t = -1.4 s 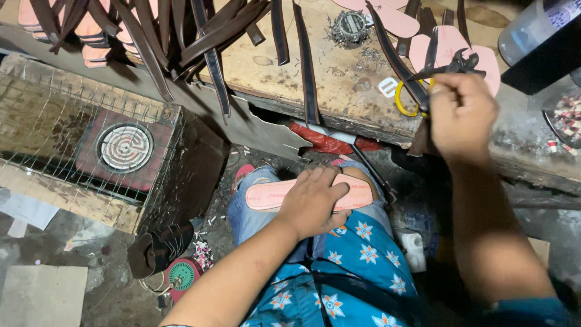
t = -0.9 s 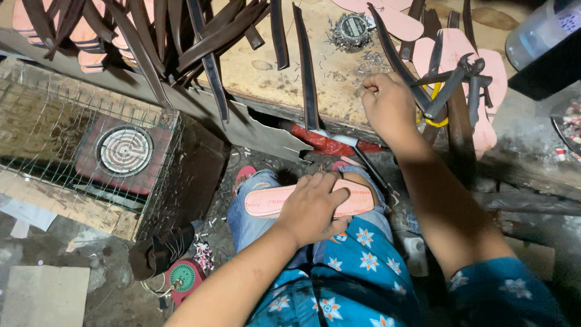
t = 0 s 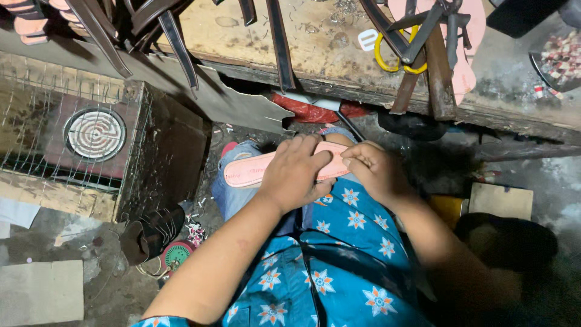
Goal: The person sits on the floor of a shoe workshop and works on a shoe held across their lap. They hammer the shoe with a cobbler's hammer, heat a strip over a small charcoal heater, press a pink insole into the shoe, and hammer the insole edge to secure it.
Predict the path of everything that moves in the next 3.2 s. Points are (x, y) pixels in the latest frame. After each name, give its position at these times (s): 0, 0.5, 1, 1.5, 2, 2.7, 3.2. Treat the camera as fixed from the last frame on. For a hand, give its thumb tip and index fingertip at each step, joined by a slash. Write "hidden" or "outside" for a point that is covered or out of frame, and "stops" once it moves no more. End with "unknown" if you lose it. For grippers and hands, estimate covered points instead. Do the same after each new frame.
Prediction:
wooden-handled cobbler's hammer: (439, 73) (439, 73) (439, 73) (439, 73) (439, 73) (439, 73) (447, 62)
right hand: (349, 161)/(347, 157) (342, 160)/(341, 157) (339, 160)/(338, 156) (336, 160)/(338, 156) (338, 165)/(335, 152) (339, 167)/(338, 154) (436, 80)/(458, 56)

